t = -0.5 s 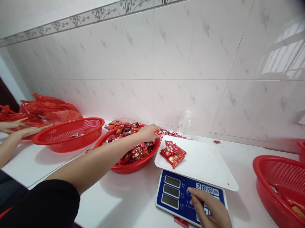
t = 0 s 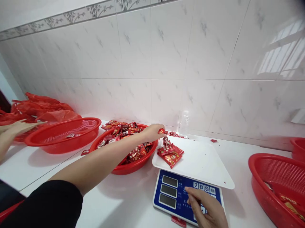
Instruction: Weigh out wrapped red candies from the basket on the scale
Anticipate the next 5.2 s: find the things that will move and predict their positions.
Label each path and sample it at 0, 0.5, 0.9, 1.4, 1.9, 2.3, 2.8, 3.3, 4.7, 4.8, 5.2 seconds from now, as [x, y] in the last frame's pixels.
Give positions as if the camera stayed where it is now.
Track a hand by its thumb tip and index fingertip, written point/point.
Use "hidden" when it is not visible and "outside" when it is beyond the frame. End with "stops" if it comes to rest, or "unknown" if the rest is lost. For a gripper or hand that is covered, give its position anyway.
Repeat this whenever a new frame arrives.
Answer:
bunch of red candy packets: [171, 155] [171, 155] [182, 158] [179, 156] [181, 156] [179, 159] stops
orange-red candy with yellow lettering: hidden hidden hidden hidden hidden hidden hidden hidden [176, 171] [176, 169] [153, 192]
left hand: [165, 135]/[165, 133] [171, 146]/[170, 138] [191, 154]/[183, 145] [177, 135]/[177, 139] [184, 146]/[180, 142] [183, 139]/[183, 139] [147, 150]/[152, 143] [149, 132]/[148, 134] [159, 172]/[167, 177] [157, 167]/[165, 174] [152, 160]/[164, 166]
right hand: [191, 198]/[186, 190] [190, 200]/[185, 193] [190, 199]/[185, 191] [191, 199]/[185, 191] [191, 199]/[185, 191] [191, 198]/[184, 191] [190, 201]/[184, 193] [189, 202]/[183, 194] [180, 169]/[181, 185] [181, 166]/[182, 182] [158, 192]/[154, 193]

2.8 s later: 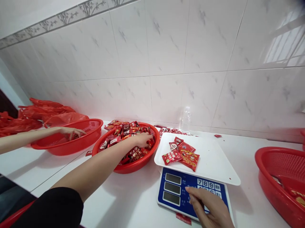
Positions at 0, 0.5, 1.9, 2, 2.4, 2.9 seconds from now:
orange-red candy with yellow lettering: hidden hidden [178, 169] [178, 167] [155, 191] [156, 190]
dark maroon candy packet: hidden hidden [144, 195] [143, 191] [145, 191] [155, 182]
left hand: [149, 148]/[154, 141] [149, 130]/[149, 132] [161, 171]/[169, 176] [158, 166]/[166, 172] [153, 159]/[166, 165] [153, 165]/[171, 169]
right hand: [193, 200]/[186, 191] [193, 200]/[186, 192] [182, 167]/[184, 183] [182, 165]/[184, 181] [160, 191]/[156, 192] [161, 187]/[159, 195]

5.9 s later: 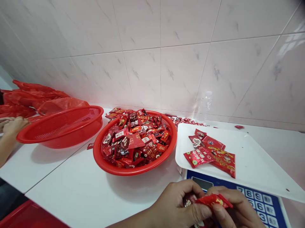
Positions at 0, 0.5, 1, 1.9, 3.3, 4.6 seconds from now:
orange-red candy with yellow lettering: [213, 201] [210, 205] [211, 198] [197, 186] [199, 184] [195, 201]
dark maroon candy packet: [193, 206] [196, 223] [202, 227] [192, 214] [195, 211] outside
red milk candy with cartoon face: hidden hidden hidden hidden outside [215, 227]
left hand: [214, 213]/[208, 208] [211, 209]/[203, 218] [210, 202]/[214, 219] [199, 187]/[198, 199] [203, 185]/[204, 197] [202, 213]/[203, 221]

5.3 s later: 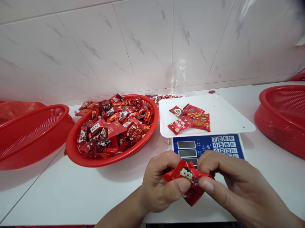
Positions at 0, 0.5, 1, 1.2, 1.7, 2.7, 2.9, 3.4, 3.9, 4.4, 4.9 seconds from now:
bunch of red candy packets: [191, 120] [191, 120] [191, 120] [191, 120] [185, 115] [193, 118] [188, 118] [175, 113] [168, 111] [166, 113] [165, 113]
orange-red candy with yellow lettering: [168, 175] [169, 174] [177, 156] [176, 153] [177, 154] [177, 152] [178, 154] [179, 154] stops
dark maroon candy packet: [192, 196] [191, 198] [185, 179] [184, 176] [185, 178] [183, 176] [185, 178] [185, 180] [185, 181] [187, 182] [187, 183]
red milk candy with cartoon face: [189, 175] [191, 176] [190, 105] [187, 107] [186, 104] [183, 98] [179, 112] hidden hidden hidden hidden
small dark red candy: hidden hidden hidden hidden [163, 99] [163, 99] [163, 99] [163, 99] [163, 99] [163, 99] [155, 101]
left hand: [189, 182]/[187, 180] [191, 186]/[187, 183] [184, 155]/[181, 161] [184, 153]/[180, 159] [186, 155]/[181, 162] [185, 153]/[180, 158] [187, 155]/[183, 160] [188, 157]/[184, 162] [189, 156]/[183, 162] [191, 158]/[183, 163] [191, 159]/[183, 163]
right hand: [197, 181]/[203, 187] [200, 172]/[209, 197] [198, 103]/[196, 113] [182, 112]/[181, 105] [181, 113]/[177, 109] [181, 98]/[176, 93] [182, 118]/[179, 104] [180, 113]/[179, 108] [165, 109]/[163, 102] [163, 115]/[161, 110] [161, 113]/[158, 108]

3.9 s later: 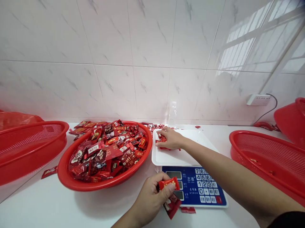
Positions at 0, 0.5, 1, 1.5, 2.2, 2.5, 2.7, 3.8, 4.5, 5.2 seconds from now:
bunch of red candy packets: [163, 141] [161, 143] [160, 143] [161, 144] [170, 151] [171, 150] [178, 147] [184, 157] [23, 125] [13, 156]
orange-red candy with yellow lettering: [169, 184] [170, 186] [170, 186] [170, 186] [170, 186] [169, 185] [167, 176] hidden [179, 154] [179, 154]
dark maroon candy packet: [172, 205] [173, 207] [173, 207] [172, 208] [172, 207] [171, 206] [172, 195] [160, 151] stops
small dark red candy: [161, 135] [161, 135] [155, 134] hidden hidden hidden hidden hidden [172, 145] [172, 145]
left hand: [176, 183]/[172, 191] [178, 185]/[172, 193] [178, 186]/[172, 193] [177, 186]/[172, 193] [177, 186]/[172, 193] [176, 185]/[171, 193] [172, 178]/[169, 186] [198, 154]/[188, 136] [51, 125]/[39, 115] [99, 123]/[100, 118]
right hand: [161, 138]/[159, 132] [158, 144]/[157, 139] [157, 142]/[155, 137] [157, 144]/[156, 139] [167, 157]/[163, 148] [168, 155]/[164, 147] [172, 149]/[169, 144] [200, 148]/[183, 131] [185, 156]/[182, 134] [193, 139]/[192, 125]

